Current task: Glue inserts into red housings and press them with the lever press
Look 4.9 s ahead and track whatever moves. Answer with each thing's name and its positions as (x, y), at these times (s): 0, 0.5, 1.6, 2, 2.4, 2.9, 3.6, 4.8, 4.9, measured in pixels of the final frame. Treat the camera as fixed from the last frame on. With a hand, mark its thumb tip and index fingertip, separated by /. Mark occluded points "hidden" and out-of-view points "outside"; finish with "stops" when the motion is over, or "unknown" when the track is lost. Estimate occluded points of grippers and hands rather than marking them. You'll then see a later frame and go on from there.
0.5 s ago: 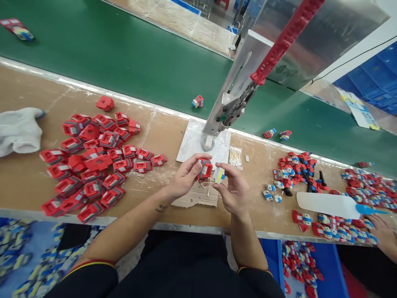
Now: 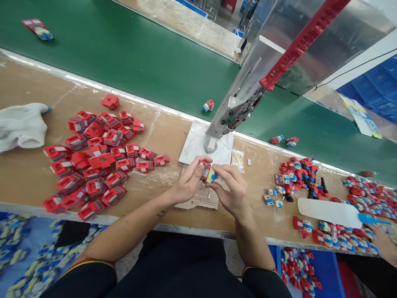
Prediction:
red plastic housing: (205, 171) (195, 153) (216, 140) stops
blue, white and yellow insert: (212, 175) (201, 156) hidden hidden hidden hidden hidden hidden hidden
red-handled press lever: (304, 40) (304, 40) (234, 154) (236, 153) (231, 153) (228, 148) (224, 144) stops
red plastic housing: (161, 161) (161, 161) (161, 161) (161, 161) (161, 161) (161, 161) (173, 150) (199, 177) (199, 177)
cotton swab: (210, 189) (210, 189) (210, 189) (210, 189) (210, 189) (210, 189) (211, 190) (209, 175) (208, 175)
left hand: (203, 163)/(211, 163) (206, 160)/(203, 145) (213, 146)/(211, 137) (216, 145)/(213, 138) (217, 146)/(213, 140) (213, 147)/(211, 138) (181, 157)/(178, 141) (209, 189)/(205, 173) (209, 189)/(205, 173)
right hand: (208, 179)/(209, 164) (248, 158)/(261, 137) (239, 167)/(241, 160) (241, 159)/(246, 161) (230, 165)/(242, 173) unknown

